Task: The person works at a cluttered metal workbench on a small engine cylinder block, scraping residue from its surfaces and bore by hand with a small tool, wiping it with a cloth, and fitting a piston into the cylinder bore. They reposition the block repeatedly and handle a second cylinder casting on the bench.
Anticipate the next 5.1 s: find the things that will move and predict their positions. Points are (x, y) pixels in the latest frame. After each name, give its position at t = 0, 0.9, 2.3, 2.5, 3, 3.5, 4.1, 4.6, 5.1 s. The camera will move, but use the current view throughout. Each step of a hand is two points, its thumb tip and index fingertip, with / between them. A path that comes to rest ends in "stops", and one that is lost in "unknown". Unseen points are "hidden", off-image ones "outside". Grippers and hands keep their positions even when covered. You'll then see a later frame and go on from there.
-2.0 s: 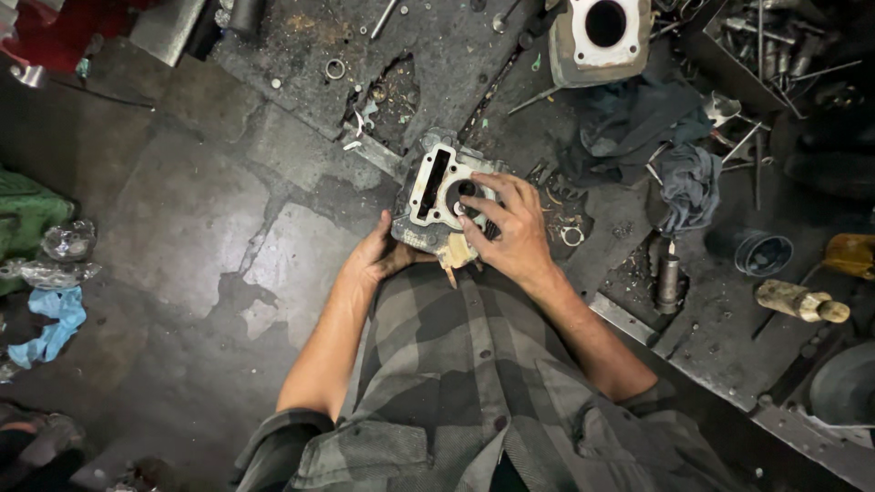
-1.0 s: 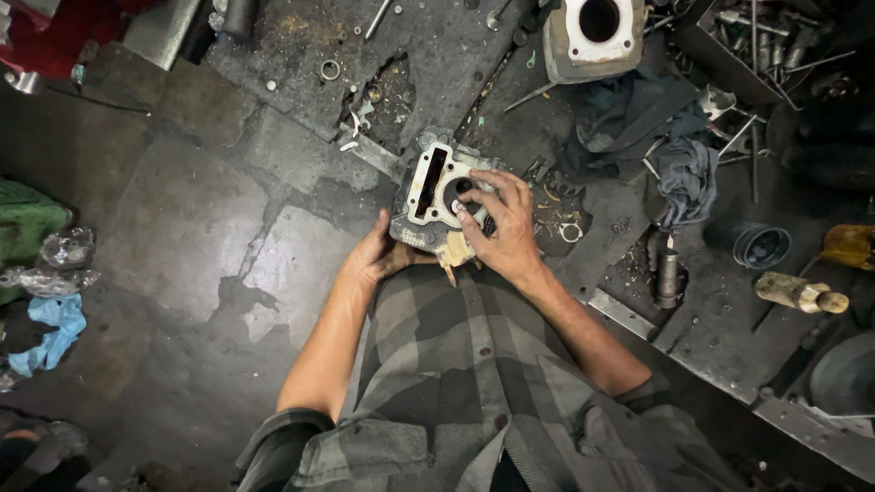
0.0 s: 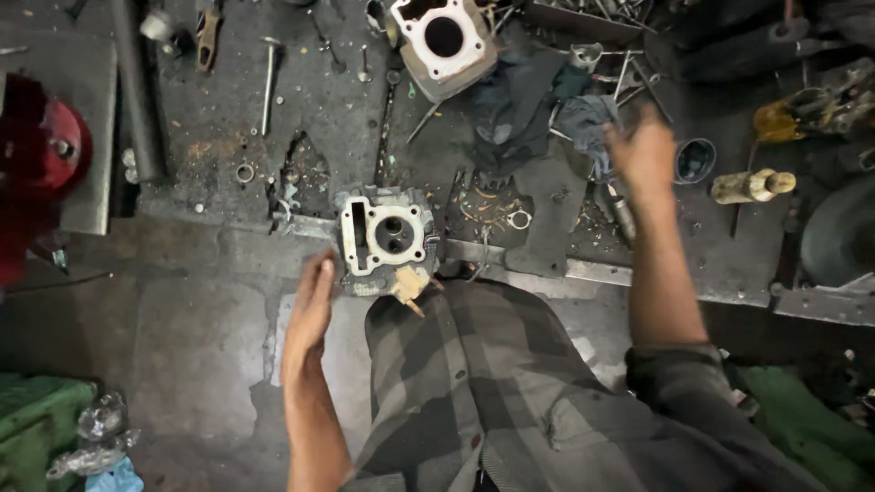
light blue-grey rag: (588, 130) (501, 209) (531, 185) (534, 196) (543, 198) (568, 142) (561, 147) stops
small steel engine valve: hidden (603, 160) (568, 213) (573, 224) (648, 221) (629, 200) (417, 214) (400, 221) (396, 227)
left hand: (325, 261)/(326, 246) (522, 224)/(530, 205) (523, 213)/(521, 210) (533, 221)/(530, 219) (544, 217)/(542, 212) (564, 155)/(576, 123) (326, 249)/(301, 241) (371, 285)/(388, 274) (338, 282)/(380, 242)
right hand: (607, 122)/(631, 107) (668, 152)/(603, 153) (595, 229)/(608, 198) (568, 241)/(576, 210) (653, 236)/(672, 205) (664, 195)/(678, 179) (436, 201)/(445, 185) (406, 220)/(410, 207) (414, 245)/(397, 222)

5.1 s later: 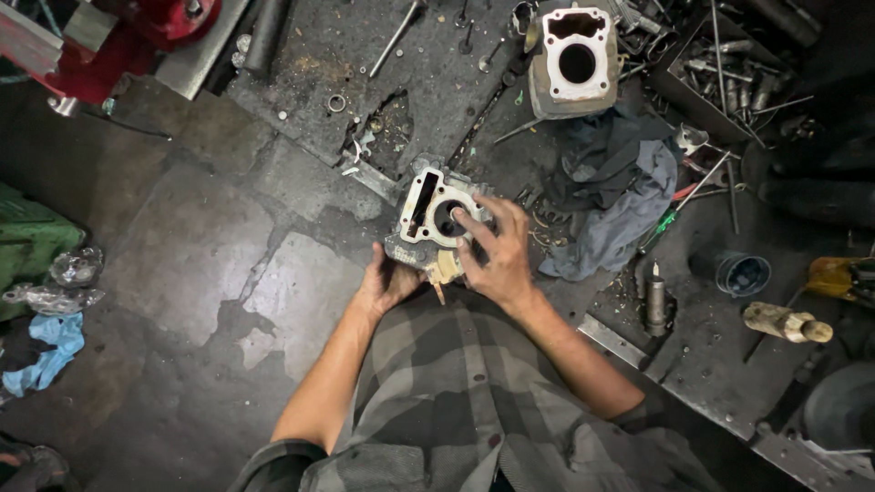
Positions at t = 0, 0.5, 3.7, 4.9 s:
grey metal cylinder head: (437, 220) (434, 215) (423, 196) (442, 218)
left hand: (373, 244)/(422, 225) (389, 223)/(427, 224) (394, 203)/(426, 195) (391, 230)/(434, 226)

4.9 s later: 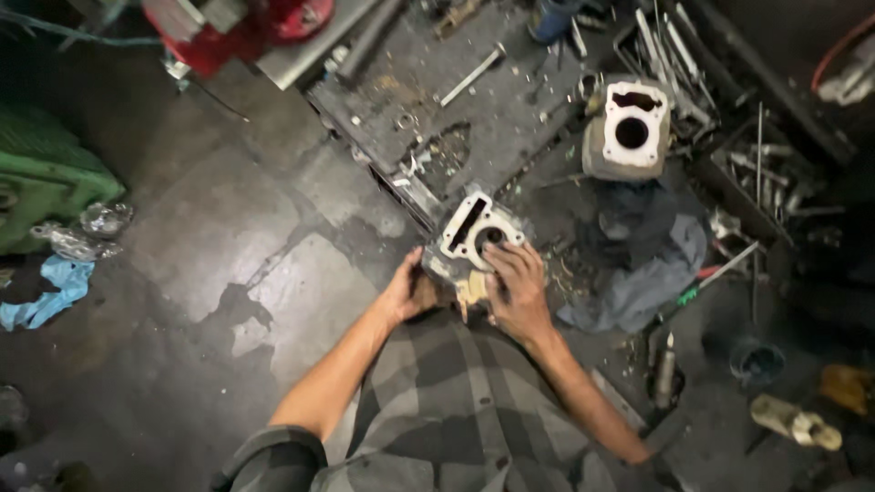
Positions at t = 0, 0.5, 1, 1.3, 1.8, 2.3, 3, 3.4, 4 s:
right hand: (489, 276)/(487, 254) (491, 278)/(490, 252) (498, 264)/(501, 240) (486, 266)/(496, 236) (488, 266)/(496, 248) (489, 264)/(495, 249) (490, 261)/(494, 247) (665, 179)/(703, 165) (533, 230)/(540, 208)

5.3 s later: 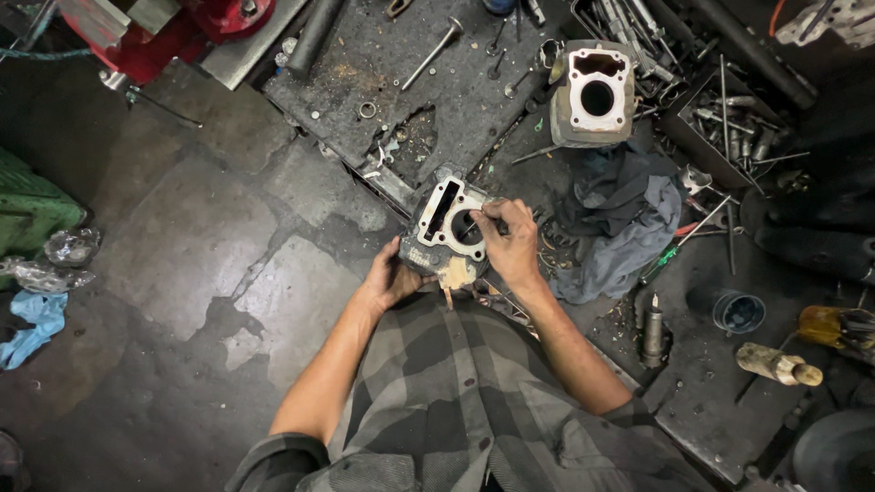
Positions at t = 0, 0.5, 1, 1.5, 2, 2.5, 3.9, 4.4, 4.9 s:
right hand: (475, 216)/(487, 214) (468, 222)/(479, 221) (481, 250)/(476, 224) (470, 252)/(467, 232) (465, 254)/(464, 234) (463, 248)/(465, 233) stops

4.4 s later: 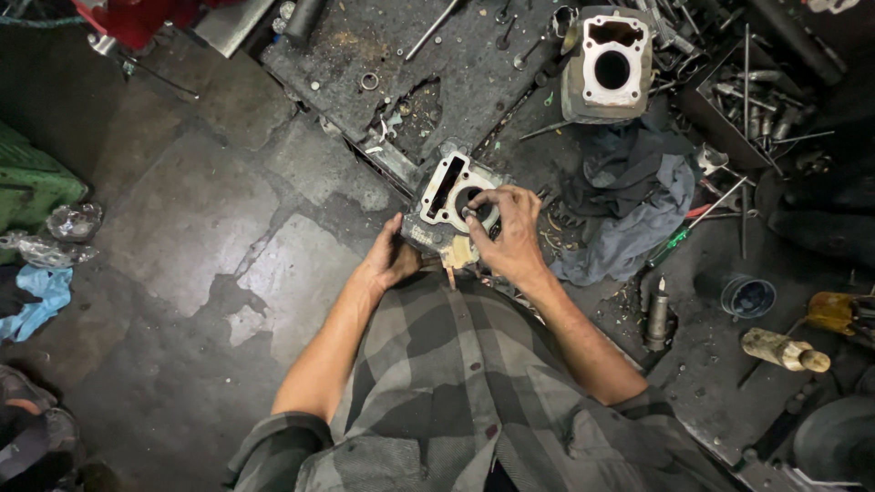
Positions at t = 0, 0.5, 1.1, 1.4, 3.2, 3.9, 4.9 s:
grey metal cylinder head: (454, 204) (453, 203) (452, 202) (462, 210) (471, 263) (467, 229) (373, 109)
left hand: (400, 213)/(437, 213) (397, 214)/(436, 213) (398, 212)/(444, 212) (404, 215)/(431, 215) (378, 221)/(385, 227) (438, 196)/(434, 175) (415, 141)/(393, 131)
right hand: (471, 223)/(478, 203) (471, 223)/(476, 206) (491, 189)/(506, 174) (840, 104)/(864, 76) unknown

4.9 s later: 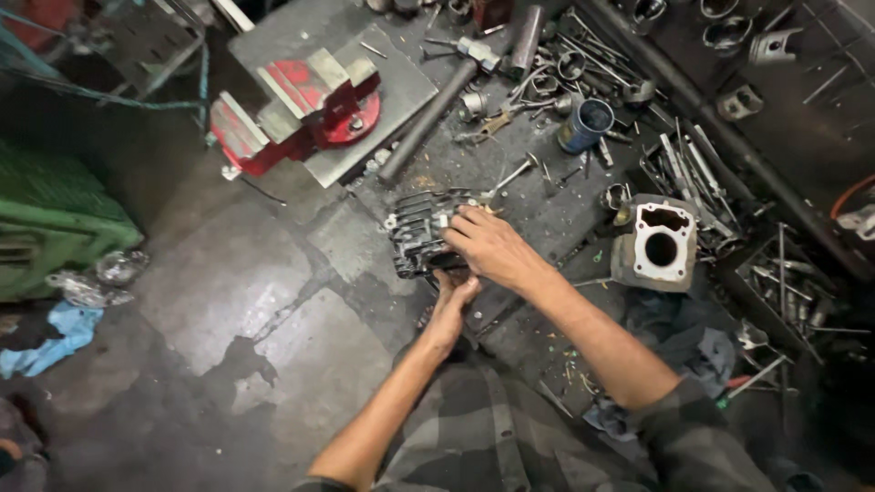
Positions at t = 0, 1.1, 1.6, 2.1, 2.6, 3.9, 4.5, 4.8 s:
grey metal cylinder head: (432, 235) (455, 225) (447, 220) (434, 214) (421, 212) (408, 202) (407, 208) (427, 210)
light blue-grey rag: (708, 362) (708, 362) (708, 362) (708, 362) (708, 362) (645, 417) hidden hidden
dark teal rag: (666, 325) (666, 325) (666, 325) (666, 325) (666, 325) (705, 369) (691, 437) (629, 386)
left hand: (472, 281)/(449, 261) (430, 183)/(430, 161) (430, 180)/(438, 174) (423, 172)/(429, 165) (435, 176)/(422, 164) (425, 153)/(416, 148) (426, 154)/(418, 150) (440, 160)/(428, 151)
right hand: (457, 251)/(447, 236) (460, 206)/(462, 168) (520, 222)/(535, 186) (477, 295)/(499, 240) (515, 349)/(509, 334) (748, 402)/(757, 385) (724, 465)/(757, 454) (652, 360)/(677, 350)

